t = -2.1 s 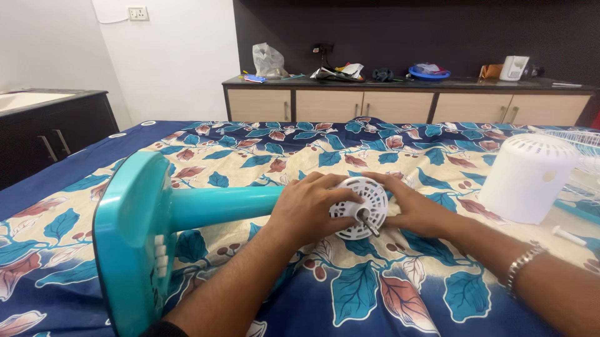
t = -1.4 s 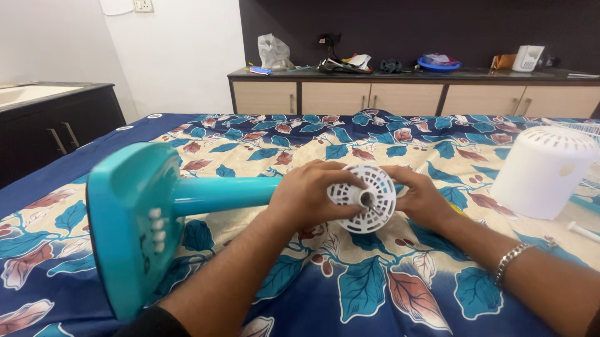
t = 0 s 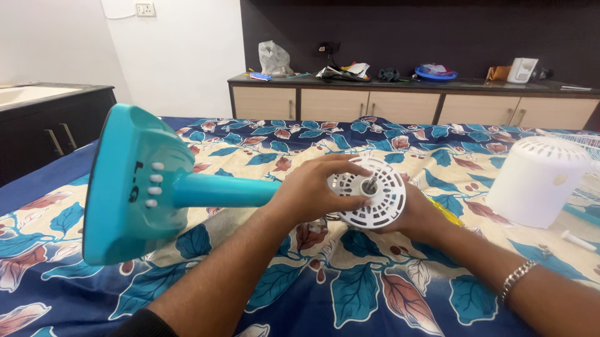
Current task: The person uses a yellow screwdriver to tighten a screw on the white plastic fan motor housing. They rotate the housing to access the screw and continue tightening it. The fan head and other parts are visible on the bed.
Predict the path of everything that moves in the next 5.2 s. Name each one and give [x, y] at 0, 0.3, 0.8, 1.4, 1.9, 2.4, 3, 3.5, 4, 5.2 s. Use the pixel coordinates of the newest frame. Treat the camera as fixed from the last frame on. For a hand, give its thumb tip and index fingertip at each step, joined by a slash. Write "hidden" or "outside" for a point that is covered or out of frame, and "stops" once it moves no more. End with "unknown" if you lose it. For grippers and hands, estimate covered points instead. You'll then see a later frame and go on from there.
left hand: [369, 208]/[369, 178] [368, 206]/[366, 174] [375, 205]/[370, 176] [378, 212]/[375, 179] [375, 211]/[377, 179] [372, 210]/[375, 180] [370, 209]/[370, 180] [368, 213]/[370, 181] [366, 214]/[368, 161] [366, 213]/[361, 161]
right hand: [370, 233]/[365, 191] [368, 229]/[376, 181] [374, 225]/[378, 185] [378, 223]/[379, 194] [377, 228]/[380, 191] [375, 233]/[379, 185] [373, 226]/[379, 181] [374, 228]/[377, 191] stops

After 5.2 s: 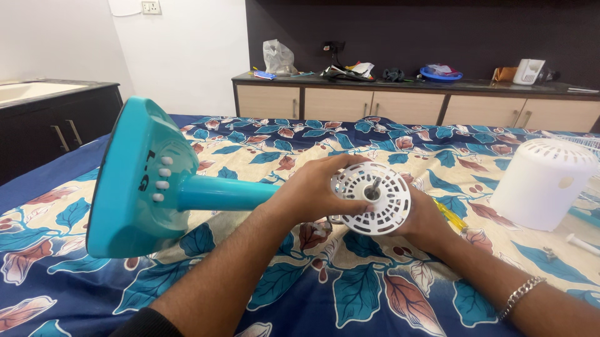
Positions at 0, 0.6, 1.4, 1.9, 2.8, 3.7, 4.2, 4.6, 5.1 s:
small metal screw: [549, 256] [549, 256] [549, 256] [549, 256] [549, 256] [549, 256] [549, 256] [551, 253] [485, 208]
right hand: [376, 230]/[380, 189] [383, 222]/[381, 200] [381, 223]/[379, 199] [384, 233]/[381, 174] [375, 229]/[373, 195] [385, 245]/[381, 186] [477, 223]/[480, 217] [543, 245]/[544, 243] [484, 211]/[482, 205]

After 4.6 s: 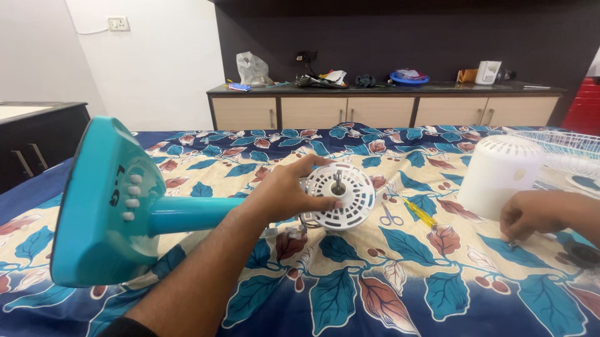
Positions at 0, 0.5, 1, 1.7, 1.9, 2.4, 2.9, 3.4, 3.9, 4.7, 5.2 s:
small metal screw: [512, 243] [448, 205] [330, 173] [321, 180] [321, 179] [319, 179] [323, 179] [323, 178] [323, 180] [321, 180] hidden
right hand: [508, 236]/[509, 235] [453, 207]/[451, 202] [351, 169]/[346, 166] [341, 177]/[335, 173] [338, 180]/[336, 172] [335, 179]/[334, 172] [338, 175]/[338, 173] [343, 178]/[334, 171] [343, 181]/[336, 176] [343, 183]/[331, 175] [367, 154]/[383, 153]

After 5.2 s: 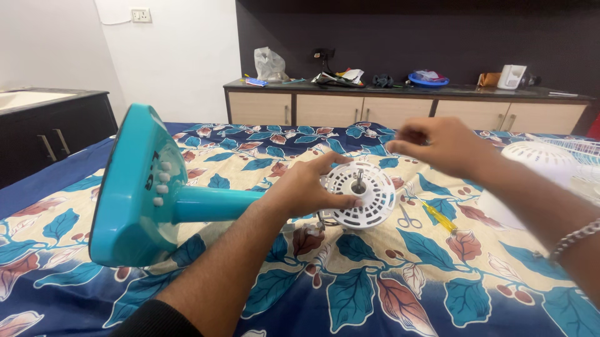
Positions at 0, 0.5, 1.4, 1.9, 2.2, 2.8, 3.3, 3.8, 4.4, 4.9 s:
yellow screwdriver: [438, 217] [433, 214] [386, 109] [370, 146] [372, 147] [371, 148] [371, 148] [369, 149] [354, 156] [357, 155]
right hand: [389, 154]/[404, 154] [441, 228]/[454, 224] [408, 86]/[393, 78] [377, 137]/[369, 124] [380, 141]/[372, 129] [377, 143]/[370, 132] [378, 141]/[370, 132] [373, 145]/[367, 133] [362, 153]/[345, 133] [360, 152]/[348, 129]

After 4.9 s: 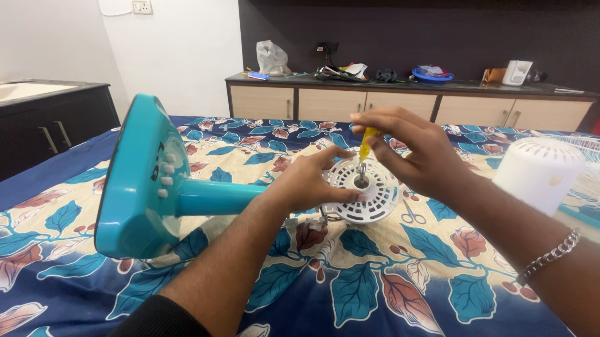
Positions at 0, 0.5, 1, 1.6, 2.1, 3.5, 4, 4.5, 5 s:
right hand: [367, 145]/[355, 121] [364, 150]/[350, 129] [368, 143]/[355, 126] [365, 142]/[349, 124] [360, 150]/[347, 126] [361, 148]/[350, 126] [360, 147]/[337, 131] [363, 140]/[353, 121] [363, 147]/[344, 133]

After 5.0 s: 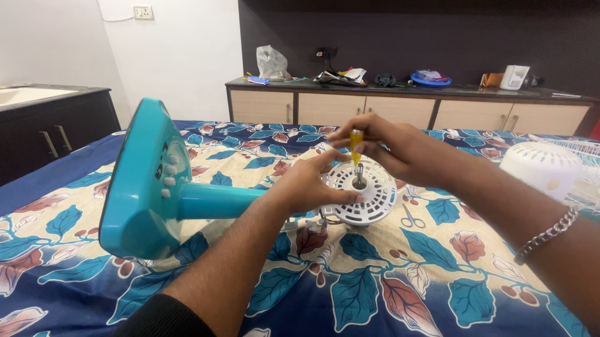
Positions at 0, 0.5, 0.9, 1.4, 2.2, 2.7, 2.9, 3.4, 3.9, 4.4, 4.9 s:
yellow screwdriver: [356, 150] [358, 145] [359, 147] [353, 142] [455, 119] [550, 222] [546, 232] [493, 221] [459, 221] [434, 166] [414, 181]
small metal screw: hidden hidden hidden hidden [543, 259] [543, 259] [539, 261] [490, 247] [455, 237] [408, 173] [383, 189]
left hand: [361, 203]/[345, 160] [360, 205]/[347, 160] [363, 204]/[348, 161] [360, 204]/[346, 159] [357, 201]/[345, 158] [356, 202]/[343, 160] [357, 203]/[343, 160] [359, 202]/[345, 160] [357, 205]/[344, 160] [352, 208]/[343, 164] [360, 229]/[349, 171]
right hand: [361, 151]/[343, 138] [362, 142]/[352, 125] [356, 143]/[353, 122] [341, 135]/[351, 114] [438, 124]/[439, 129] [535, 248]/[547, 242] [532, 261]/[544, 252] [491, 248]/[489, 246] [455, 241]/[458, 241] [410, 176]/[406, 177] [382, 190]/[385, 189]

